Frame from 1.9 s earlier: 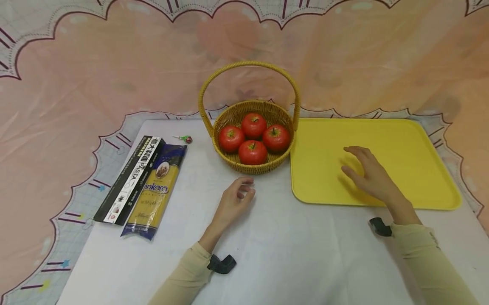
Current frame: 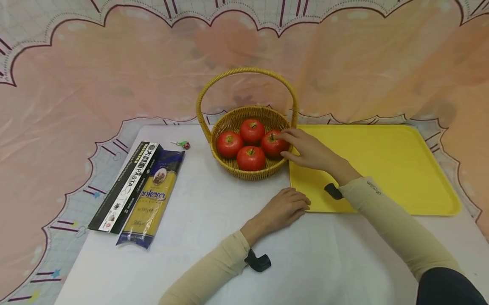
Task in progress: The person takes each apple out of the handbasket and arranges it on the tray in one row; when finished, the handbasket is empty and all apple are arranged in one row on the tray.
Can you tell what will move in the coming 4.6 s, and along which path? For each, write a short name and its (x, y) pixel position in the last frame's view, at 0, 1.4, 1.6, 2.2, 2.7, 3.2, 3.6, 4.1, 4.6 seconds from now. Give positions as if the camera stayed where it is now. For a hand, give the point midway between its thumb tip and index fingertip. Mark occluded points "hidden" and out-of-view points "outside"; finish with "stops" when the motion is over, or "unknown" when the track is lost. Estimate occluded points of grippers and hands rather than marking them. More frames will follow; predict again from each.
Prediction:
red apple: (274, 144) (271, 144) (271, 144) (273, 144) (277, 142) (284, 143) (291, 143) (299, 141) (306, 139)
right hand: (274, 147) (259, 148) (258, 148) (260, 148) (268, 141) (274, 143) (281, 143) (288, 141) (295, 138)

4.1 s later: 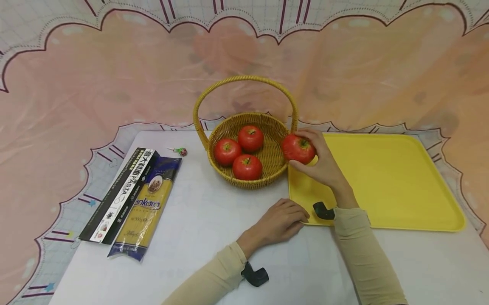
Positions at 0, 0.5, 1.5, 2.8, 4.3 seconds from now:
red apple: (299, 149) (305, 147) (310, 148) (316, 151) (311, 156)
right hand: (288, 149) (294, 146) (299, 146) (305, 149) (303, 150)

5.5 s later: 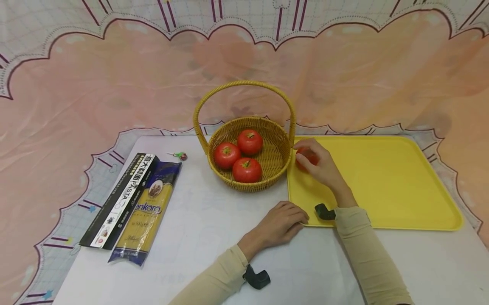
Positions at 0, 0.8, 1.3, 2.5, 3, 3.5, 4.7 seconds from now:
red apple: (247, 170) (247, 170) (247, 170) (247, 172) (250, 169) (254, 167) (268, 160)
right hand: (290, 153) (262, 164) (246, 170) (235, 172) (238, 170) (242, 169) (256, 160)

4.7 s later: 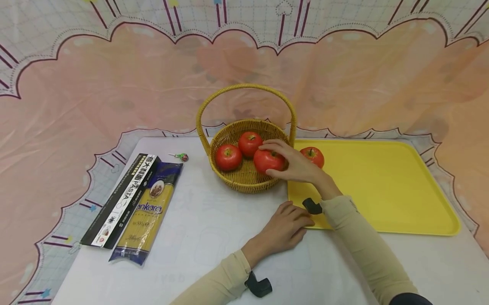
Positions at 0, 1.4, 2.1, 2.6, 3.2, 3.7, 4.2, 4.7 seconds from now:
red apple: (269, 161) (293, 158) (302, 156) (309, 154) (320, 151) (325, 151) (330, 151) (332, 151)
right hand: (258, 161) (282, 158) (292, 155) (299, 153) (310, 148) unknown

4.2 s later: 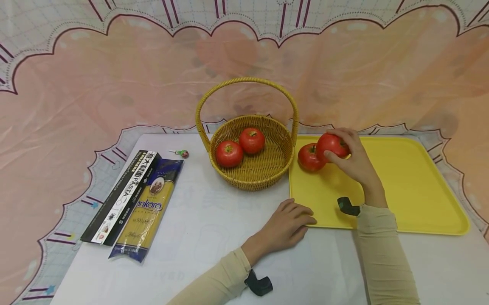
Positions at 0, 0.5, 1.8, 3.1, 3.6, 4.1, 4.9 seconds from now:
red apple: (333, 147) (336, 147) (343, 151) (341, 158) stops
right hand: (321, 143) (324, 142) (332, 144) (330, 151) stops

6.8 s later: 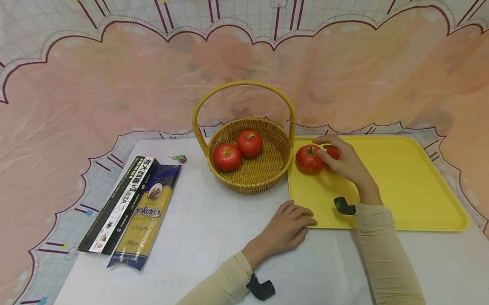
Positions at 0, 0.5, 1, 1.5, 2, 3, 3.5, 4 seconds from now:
right hand: (310, 149) (296, 151) (276, 159) (266, 163) (259, 162) (248, 155) (242, 156) (238, 154)

